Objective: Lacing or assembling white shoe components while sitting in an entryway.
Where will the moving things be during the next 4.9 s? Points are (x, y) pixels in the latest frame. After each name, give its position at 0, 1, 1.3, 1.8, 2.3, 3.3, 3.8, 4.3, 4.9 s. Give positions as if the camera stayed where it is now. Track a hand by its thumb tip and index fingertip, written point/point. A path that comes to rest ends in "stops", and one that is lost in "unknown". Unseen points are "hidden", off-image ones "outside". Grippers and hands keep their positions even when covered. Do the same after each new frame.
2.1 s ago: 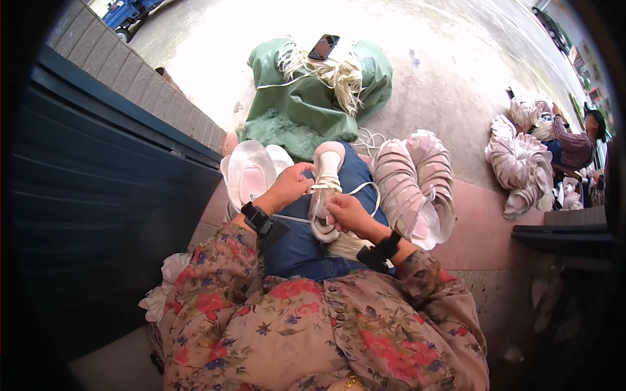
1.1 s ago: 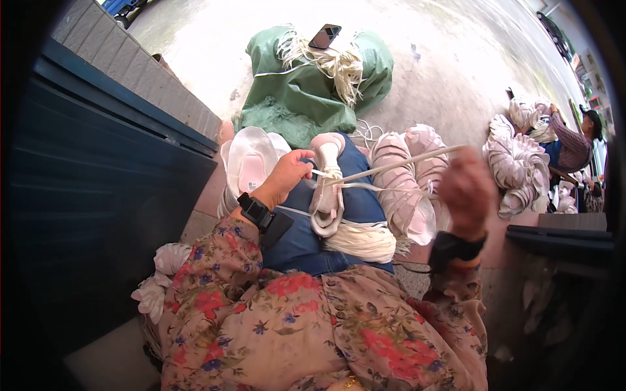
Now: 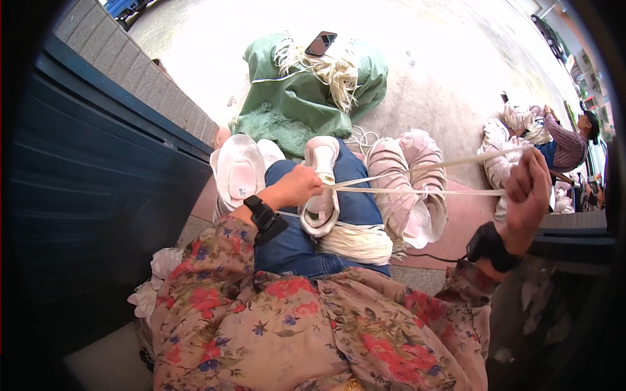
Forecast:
white shoelace: (391, 181) (333, 186) (334, 190) (334, 189) (333, 194) (323, 178) (293, 142) (295, 151) (309, 166)
left hand: (313, 188)/(311, 187) (313, 192)/(312, 194) (304, 199)/(302, 197) (317, 191)/(316, 195) (320, 194)/(319, 186) (329, 187)/(327, 181) (234, 71)/(243, 74) (218, 65)/(226, 68) (271, 150)/(274, 138)
right hand: (524, 148)/(515, 142) (315, 211)/(318, 220) (325, 220)/(325, 229) (322, 219)/(323, 229) (320, 223)/(327, 232) (336, 186)/(336, 195) (348, 195)/(347, 195) (335, 193)/(336, 191) (327, 188)/(325, 182)

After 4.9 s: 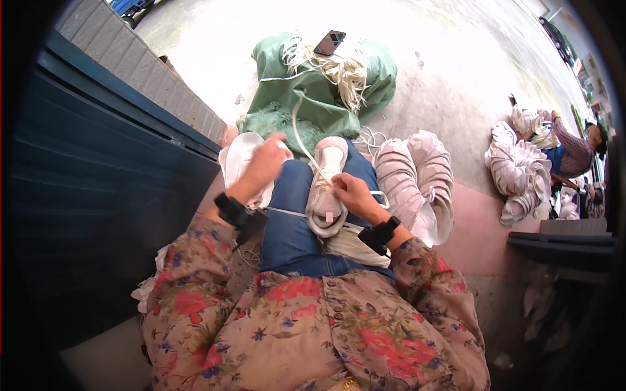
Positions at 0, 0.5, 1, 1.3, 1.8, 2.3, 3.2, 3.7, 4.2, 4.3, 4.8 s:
white shoelace: (318, 166) (326, 180) (312, 190) (324, 189) (326, 187) (327, 185) (327, 184) (326, 186) (326, 182) (326, 184) (332, 185)
left hand: (281, 149)/(283, 137) (320, 187)/(319, 169) (243, 193)/(242, 173) (168, 215)/(167, 203) (261, 175)/(264, 171) (315, 194)/(309, 194) (318, 194)/(313, 204) (316, 186)/(316, 199) (306, 202)/(306, 201) (294, 198)/(293, 195) (281, 164)/(292, 155)
right hand: (336, 189)/(334, 182) (330, 190)/(326, 182) (338, 183)/(338, 178) (456, 176)/(458, 179) (378, 191)/(377, 181) (341, 193)/(344, 188) (337, 194)/(337, 184) (343, 191)/(336, 181) (338, 188)/(337, 176) (348, 186)/(347, 171) (434, 150)/(423, 146)

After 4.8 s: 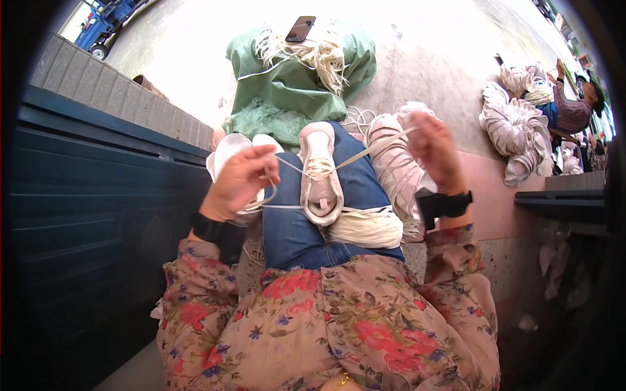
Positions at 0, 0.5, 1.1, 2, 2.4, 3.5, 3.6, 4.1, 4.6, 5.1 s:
white shoelace: (320, 172) (320, 170) (319, 174) (319, 167) (319, 168) (335, 167) (337, 168) (320, 172) (309, 174) (310, 175)
left hand: (265, 160)/(275, 149) (170, 124)/(179, 123) (287, 188)/(289, 186) (307, 183)/(305, 182) (308, 182)/(303, 182) (300, 175)/(307, 161) (300, 172)/(305, 160) (295, 167)/(298, 157) (272, 176)/(273, 172) (270, 170)/(268, 164)
right hand: (421, 120)/(408, 117) (481, 140)/(478, 131) (342, 187)/(343, 189) (338, 183)/(337, 182) (337, 181)/(340, 180) (374, 144)/(369, 142) (406, 125)/(402, 123) (321, 193)/(319, 199) (318, 185)/(316, 181) (325, 194)/(326, 195)

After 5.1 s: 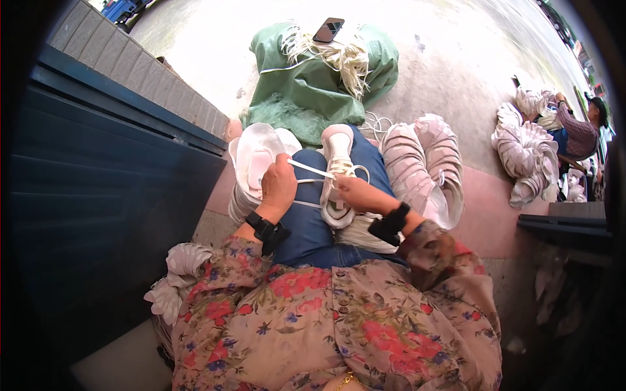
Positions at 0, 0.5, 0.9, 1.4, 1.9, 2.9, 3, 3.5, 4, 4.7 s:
white shoelace: (328, 174) (359, 174) (367, 160) (347, 173) (337, 174) (335, 174) (337, 173) (335, 173) (335, 177) (344, 180)
left hand: (288, 165)/(287, 159) (316, 174)/(315, 170) (351, 189)/(358, 186) (269, 127)/(278, 139) (305, 181)/(305, 186) (317, 184)/(312, 186) (321, 186)/(318, 187) (324, 192)/(318, 187) (318, 198)/(317, 196) (347, 165)/(346, 161)
right hand: (340, 195)/(341, 196) (442, 169)/(431, 172) (442, 156)/(425, 154) (461, 119)/(448, 114) (365, 189)/(365, 192) (356, 193)/(357, 190) (354, 196)/(354, 192) (353, 194)/(354, 191) (358, 198)/(356, 192) (355, 163)/(356, 157)

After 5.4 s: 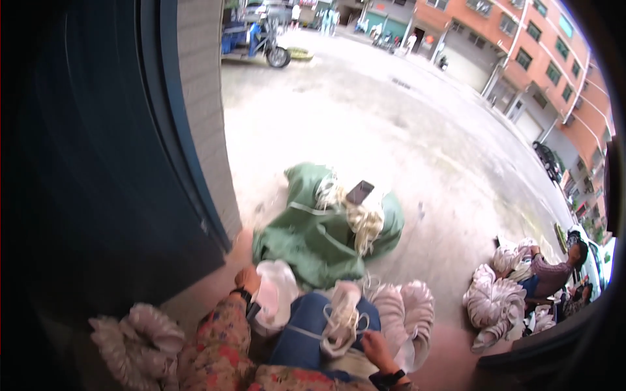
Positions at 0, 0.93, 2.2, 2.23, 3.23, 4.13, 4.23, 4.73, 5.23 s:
pale pink unlaced shoe upper: (274, 295) (331, 299) (348, 320) (349, 320) (349, 315) (348, 318) (348, 318) (350, 315) (351, 313)
left hand: (260, 277)/(255, 273) (294, 293)/(297, 297) (321, 355)/(327, 345) (320, 356)/(328, 345) (326, 346)/(340, 338) (326, 334)/(319, 334) (323, 346)/(318, 344) (338, 343)/(338, 340) (365, 350)/(361, 350)
right hand: (364, 339)/(365, 334) (311, 310)/(307, 305) (353, 323)/(341, 319) (354, 322)/(341, 319) (345, 334)/(351, 333) (346, 337)/(344, 336) (344, 350)/(341, 348) (363, 355)/(365, 352) (374, 348)/(374, 347)

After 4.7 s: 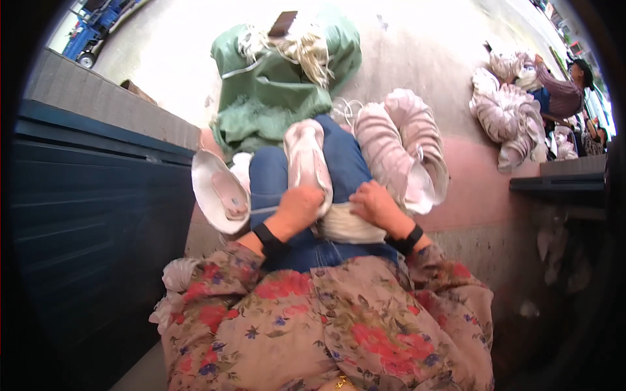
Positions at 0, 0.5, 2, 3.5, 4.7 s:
white shoelace: hidden (352, 195) (333, 158) (320, 156) (313, 153)
left hand: (319, 204)/(318, 201) (350, 203)/(348, 204) (308, 162)/(300, 148) (314, 159)/(308, 157) (310, 158)/(306, 157)
right hand: (356, 210)/(356, 204) (356, 198)/(357, 197) (329, 162)/(329, 171) (326, 157)/(326, 159) (318, 155)/(317, 150)

